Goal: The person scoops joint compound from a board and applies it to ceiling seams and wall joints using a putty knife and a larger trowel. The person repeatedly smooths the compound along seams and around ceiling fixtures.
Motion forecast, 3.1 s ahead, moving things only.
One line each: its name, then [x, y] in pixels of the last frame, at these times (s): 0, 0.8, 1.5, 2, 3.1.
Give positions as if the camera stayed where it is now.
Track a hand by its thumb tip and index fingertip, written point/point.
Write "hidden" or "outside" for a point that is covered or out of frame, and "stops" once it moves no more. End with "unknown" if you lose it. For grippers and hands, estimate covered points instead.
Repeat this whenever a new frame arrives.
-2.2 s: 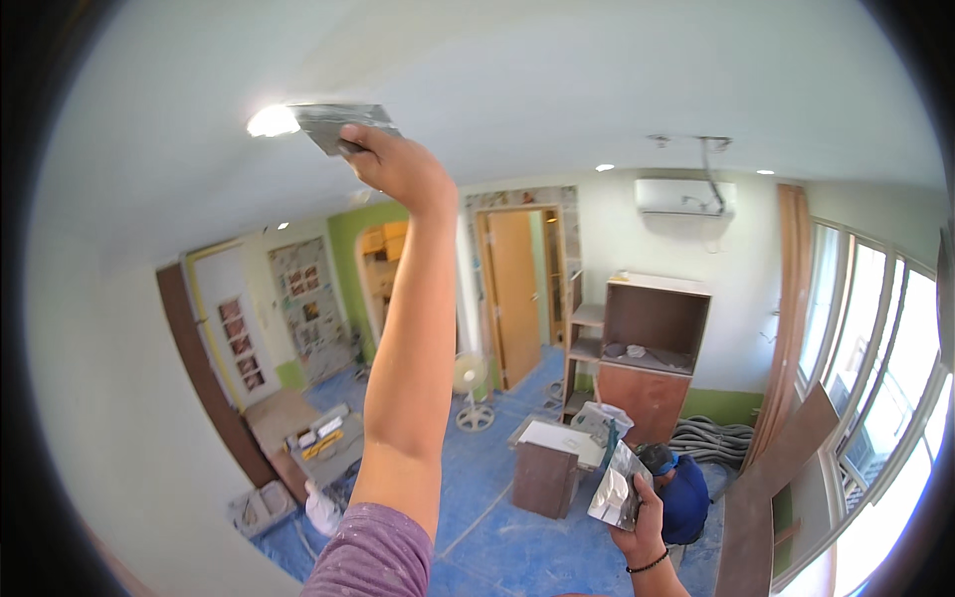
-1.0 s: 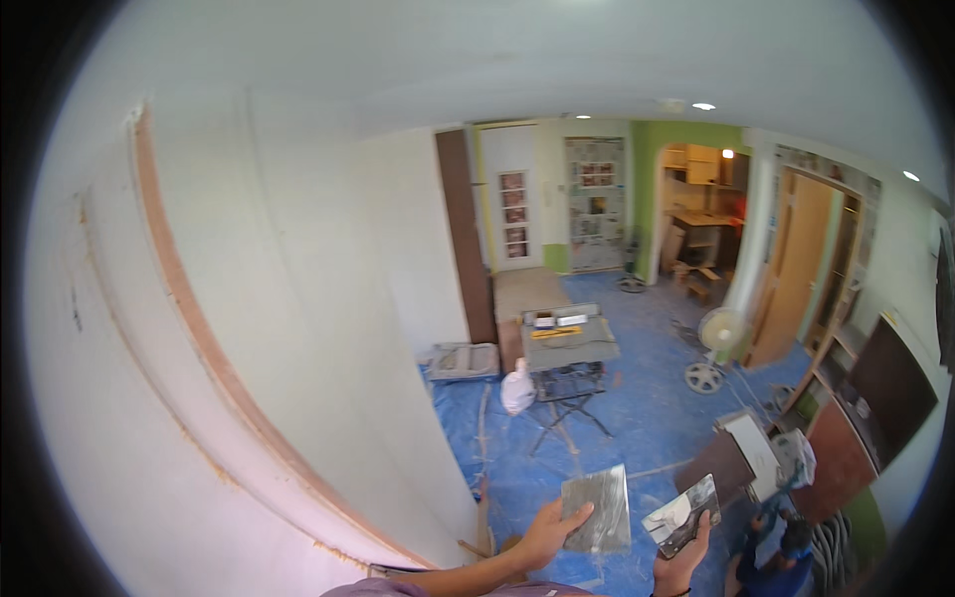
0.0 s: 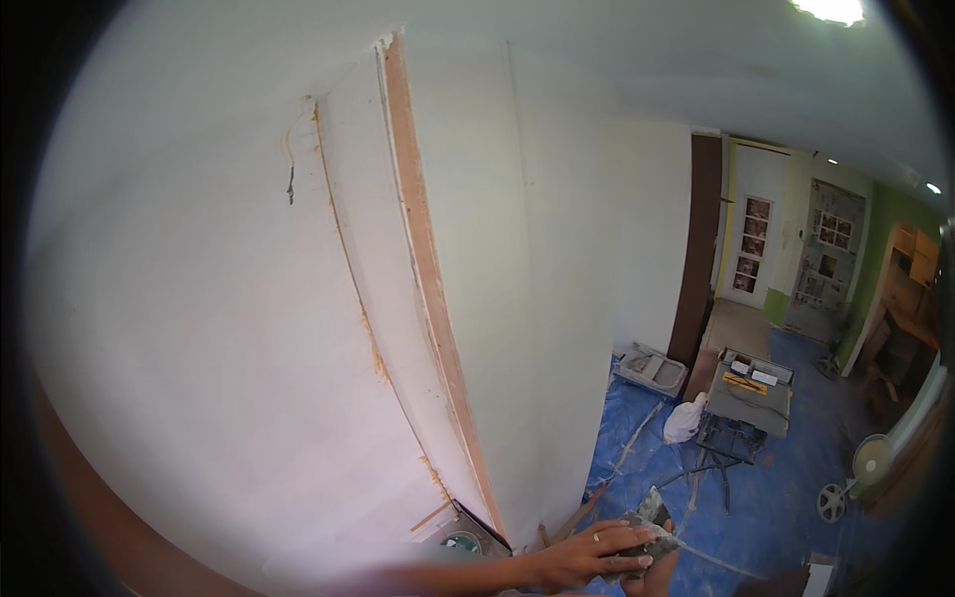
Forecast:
plain metal putty scraper: [634, 543] [522, 505] [404, 458] [469, 443] hidden
metal plate with joint compound: [655, 515] [560, 483] [524, 421] [522, 405] [506, 316]
left hand: [613, 562]/[647, 552] [509, 502]/[515, 503] [408, 469]/[413, 451] [459, 467]/[486, 447] unknown
right hand: [668, 529]/[644, 518] [586, 462]/[561, 462] [553, 406]/[534, 393] [539, 395]/[522, 392] [532, 305]/[512, 290]

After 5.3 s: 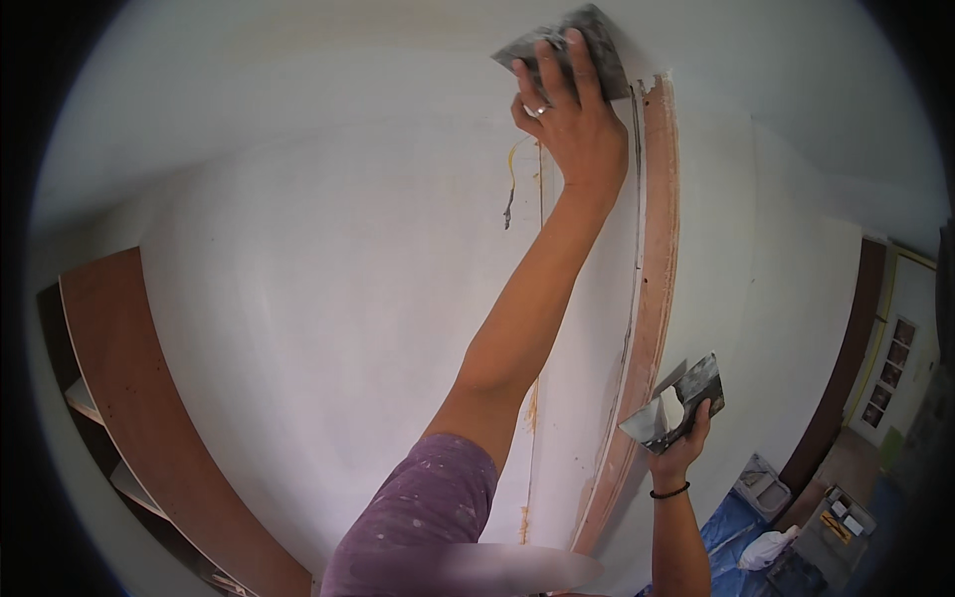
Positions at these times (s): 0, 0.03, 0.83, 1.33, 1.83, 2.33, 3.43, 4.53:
plain metal putty scraper: [567, 57] [572, 65] [573, 59] [600, 55] [300, 36] [584, 57] [219, 68] [508, 32]
metal plate with joint compound: [676, 404] [678, 405] [652, 423] [641, 427] [645, 433] [639, 429] [657, 427] [644, 435]
left hand: [564, 92]/[551, 30] [572, 104]/[567, 38] [539, 78]/[594, 74] [558, 82]/[606, 62] [269, 74]/[348, 48] [542, 83]/[606, 84] [196, 105]/[260, 64] [460, 63]/[529, 50]
right hand: [709, 404]/[691, 385] [710, 403]/[692, 385] [683, 434]/[675, 411] [673, 439]/[661, 412] [678, 442]/[666, 418] [673, 437]/[654, 414] [687, 437]/[675, 418] [673, 448]/[664, 426]

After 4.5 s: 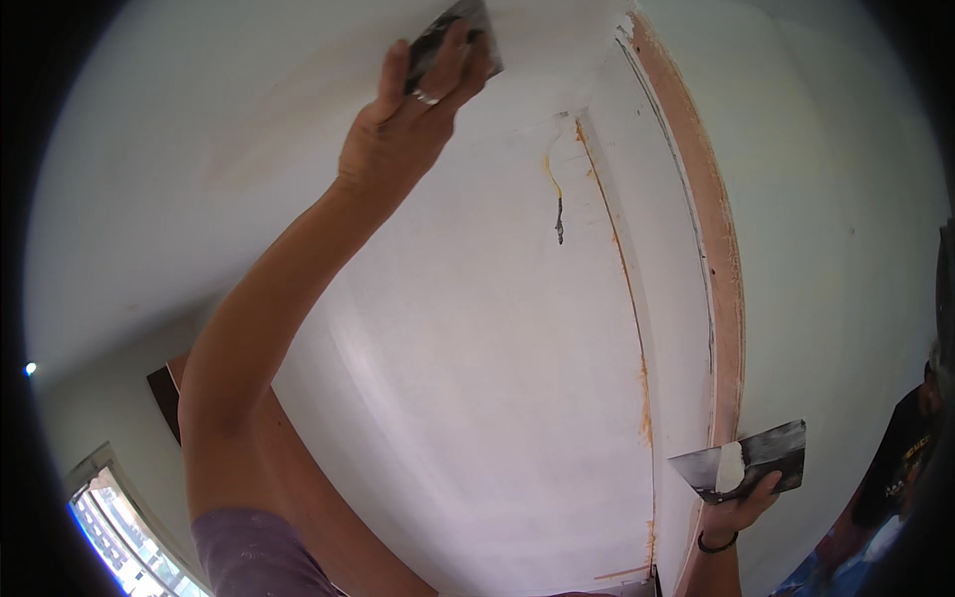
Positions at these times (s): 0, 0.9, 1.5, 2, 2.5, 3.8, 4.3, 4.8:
plain metal putty scraper: [454, 51] [348, 504] [485, 556] [507, 551] [551, 552] [498, 491] [429, 182] [423, 169]
metal plate with joint compound: [742, 463] [555, 540] [588, 519] [580, 495] [593, 532] [694, 466] [837, 380] [845, 392]
left hand: [428, 103]/[484, 58] [344, 514]/[342, 486] [480, 571]/[487, 548] [489, 546]/[494, 538] [543, 583]/[542, 553] [493, 512]/[491, 490] [411, 191]/[418, 181] [415, 114]/[408, 102]
right hand: [771, 480]/[767, 449] [580, 522]/[557, 521] [606, 508]/[589, 503] [611, 482]/[591, 475] [609, 528]/[580, 532] [718, 482]/[724, 443] [869, 393]/[859, 354] [871, 406]/[867, 366]

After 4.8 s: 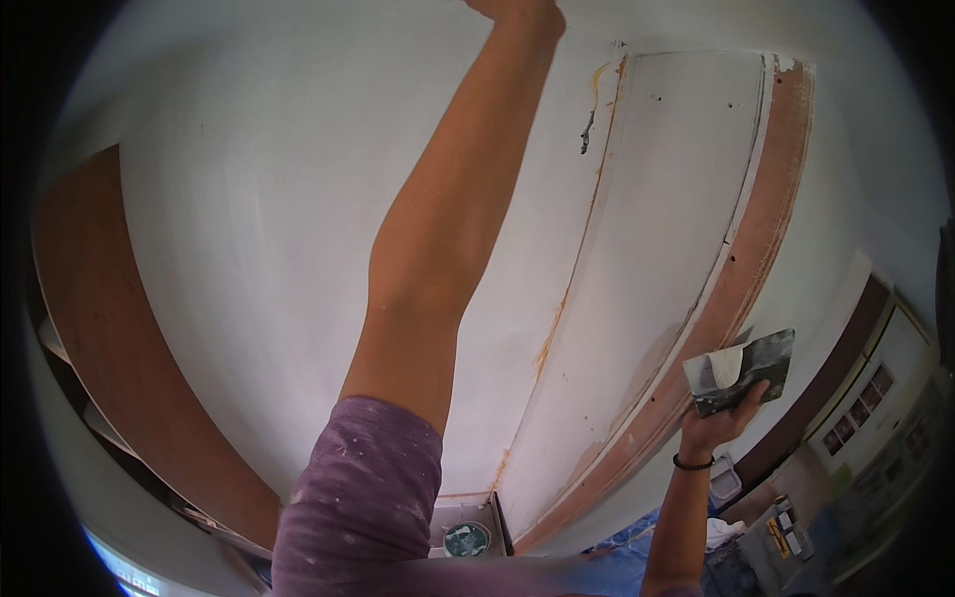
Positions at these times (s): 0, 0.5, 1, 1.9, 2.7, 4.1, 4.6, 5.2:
plain metal putty scraper: [442, 14] [437, 2] [437, 14] outside outside [375, 22] outside [443, 8]
left hand: outside outside [434, 8]/[433, 4] outside outside [372, 20]/[370, 18] outside [446, 3]/outside

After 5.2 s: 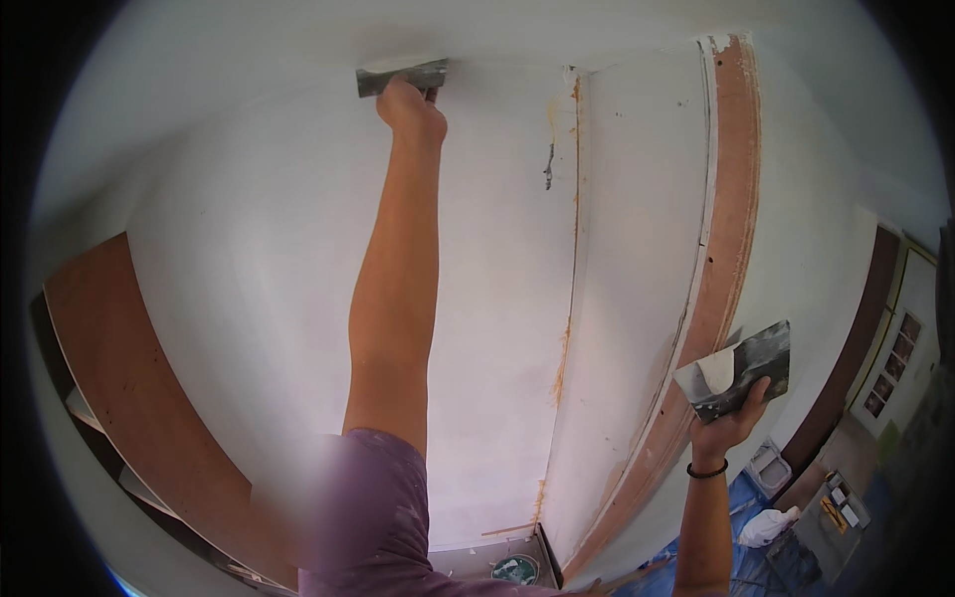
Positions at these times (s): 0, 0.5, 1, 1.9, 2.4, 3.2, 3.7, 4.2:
plain metal putty scraper: [401, 78] [404, 95] [402, 51] [527, 510] [402, 496] [462, 493] [494, 528] [458, 567]
metal plate with joint compound: [736, 372] [736, 374] [733, 372] [549, 482] [548, 456] [533, 533] [569, 500] [465, 477]
left hand: [403, 73]/[399, 63] [405, 92]/[397, 84] [403, 40]/[400, 36] [528, 537]/[539, 524] [388, 497]/[387, 483] [448, 499]/[447, 486] [489, 546]/[518, 522] [440, 535]/[452, 531]
right hand: [766, 384]/[759, 358] [769, 387]/[762, 360] [763, 385]/[758, 359] [558, 478]/[534, 476] [576, 444]/[558, 433] [548, 514]/[528, 495] [588, 481]/[567, 479] [487, 474]/[487, 468]

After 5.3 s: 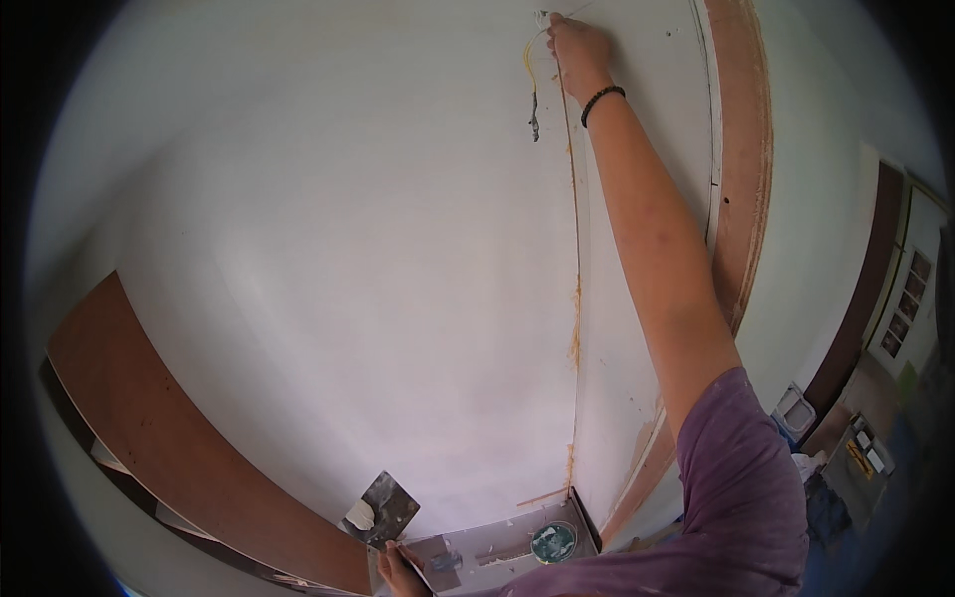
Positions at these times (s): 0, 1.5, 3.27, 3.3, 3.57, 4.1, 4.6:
plain metal putty scraper: [413, 566] [419, 565] [386, 374] [392, 323] [450, 8] [457, 6] [459, 8]
metal plate with joint compound: [380, 509] [386, 505] [564, 496] [570, 500] [573, 515] [564, 517] [561, 517]
left hand: [393, 546]/[403, 545] [393, 534]/[407, 541] [387, 377]/[381, 367] [381, 332]/[369, 319] [437, 12]/[433, 1] [435, 12]/[431, 12] [430, 15]/[437, 17]
right hand: [550, 19]/[550, 21] [544, 38]/[539, 27] [591, 487]/[581, 479] [593, 493]/[583, 487] [594, 503]/[583, 500] [586, 505]/[574, 502] [583, 507]/[572, 502]

